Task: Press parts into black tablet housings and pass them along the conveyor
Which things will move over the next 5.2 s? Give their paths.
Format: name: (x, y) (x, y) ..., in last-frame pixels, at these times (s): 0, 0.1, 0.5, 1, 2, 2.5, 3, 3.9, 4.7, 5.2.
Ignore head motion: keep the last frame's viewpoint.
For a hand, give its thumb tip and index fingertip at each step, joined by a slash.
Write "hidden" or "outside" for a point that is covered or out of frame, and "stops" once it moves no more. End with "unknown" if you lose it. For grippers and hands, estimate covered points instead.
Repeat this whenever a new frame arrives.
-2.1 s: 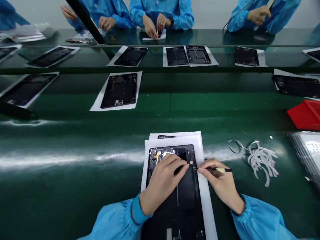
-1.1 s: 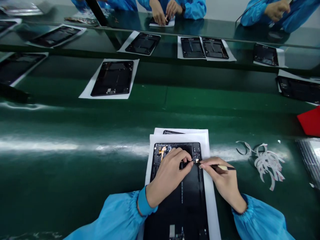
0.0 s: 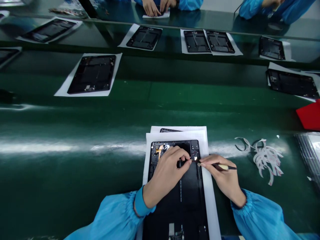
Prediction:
black tweezers with cream tape band: (219, 166) (219, 165) (220, 165) (218, 165) (222, 167) (232, 160) (180, 164) hidden outside (219, 176)
thin white backing strip: hidden hidden hidden hidden hidden hidden hidden (179, 239) (185, 230) (195, 166)
left hand: (188, 160)/(189, 162) (188, 160)/(189, 163) (188, 160)/(189, 162) (188, 160)/(189, 162) (188, 160)/(189, 161) (187, 160)/(191, 159) (171, 183)/(175, 175) outside/(174, 237) outside unknown
right hand: (202, 163)/(203, 166) (202, 163)/(203, 167) (203, 163)/(204, 166) (202, 164)/(203, 166) (205, 164)/(206, 167) (216, 157)/(218, 158) (188, 165)/(183, 160) unknown

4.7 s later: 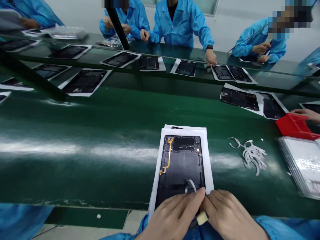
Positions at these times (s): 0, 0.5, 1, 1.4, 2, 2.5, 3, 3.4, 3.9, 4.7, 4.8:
black tweezers with cream tape band: (199, 219) (216, 160) (261, 168) (201, 182) (199, 183) (195, 203) (193, 163) (189, 151) (199, 150) (188, 149) (188, 150)
thin white backing strip: (191, 185) (197, 154) (249, 158) hidden hidden hidden hidden hidden hidden hidden hidden
right hand: (207, 204)/(201, 208) (216, 158)/(211, 156) (255, 163)/(255, 161) (205, 178)/(192, 169) (205, 178)/(191, 170) (201, 191)/(187, 183) (201, 161)/(186, 152) (193, 151)/(186, 145) (191, 152)/(189, 154) (190, 149)/(185, 149) (190, 149)/(185, 149)

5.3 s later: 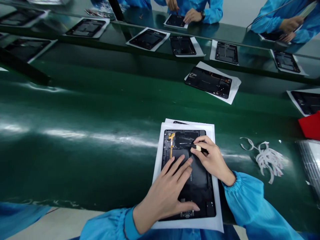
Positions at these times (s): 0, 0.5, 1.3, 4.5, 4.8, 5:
black tablet housing on white foam sheet: (187, 171) (187, 171) (186, 171) (107, 59) stops
black tablet housing on white foam sheet: (209, 82) (209, 82) (209, 82) (192, 173) (188, 170) (188, 170)
black tweezers with cream tape band: (197, 147) (194, 148) (203, 230) (220, 160) (244, 156) (232, 150)
left hand: (199, 211)/(192, 169) (200, 195)/(192, 166) (159, 159)/(157, 159) unknown
right hand: (193, 148)/(191, 149) (196, 148)/(189, 144) (198, 209)/(188, 193) (210, 157)/(209, 149) (236, 151)/(226, 152) (229, 143)/(220, 150)

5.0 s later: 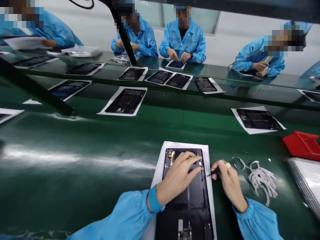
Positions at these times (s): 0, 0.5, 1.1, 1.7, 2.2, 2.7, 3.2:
black tweezers with cream tape band: (222, 168) (221, 168) (218, 165) (216, 165) (219, 167) (220, 169) (228, 162)
left hand: (199, 169)/(203, 159) (195, 164)/(197, 166) (193, 165)/(195, 166) (194, 165)/(196, 166) (194, 164)/(196, 166) (194, 165)/(196, 160) (191, 163)/(194, 157)
right hand: (219, 162)/(213, 169) (209, 165)/(208, 167) (206, 163)/(206, 163) (204, 164)/(204, 166) (207, 165)/(207, 166) (208, 167)/(208, 168) (216, 160)/(218, 158)

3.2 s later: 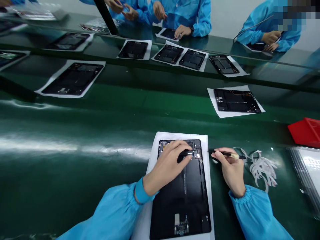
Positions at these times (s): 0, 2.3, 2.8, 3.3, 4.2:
black tweezers with cream tape band: (229, 155) (226, 183) (279, 188) (251, 192) (199, 199)
thin white backing strip: hidden (208, 170) (264, 175) hidden hidden
right hand: (216, 152)/(218, 149) (228, 178)/(222, 174) (274, 186)/(272, 173) unknown

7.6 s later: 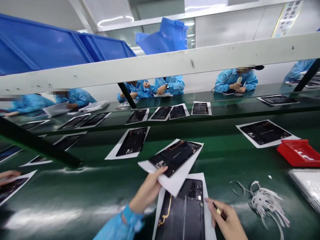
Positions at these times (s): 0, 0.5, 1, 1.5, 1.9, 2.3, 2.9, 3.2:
black tablet housing on white foam sheet: (174, 157) outside outside stops
black tweezers with cream tape band: (218, 211) (214, 212) (218, 199) (217, 199) (217, 200) (220, 197) (215, 200) (214, 201)
right hand: (208, 205)/(203, 207) (201, 212)/(201, 206) (210, 196)/(210, 199) (209, 196)/(208, 204) (209, 197)/(208, 204) (208, 196)/(211, 198) (203, 199)/(205, 202) (204, 200)/(205, 203)

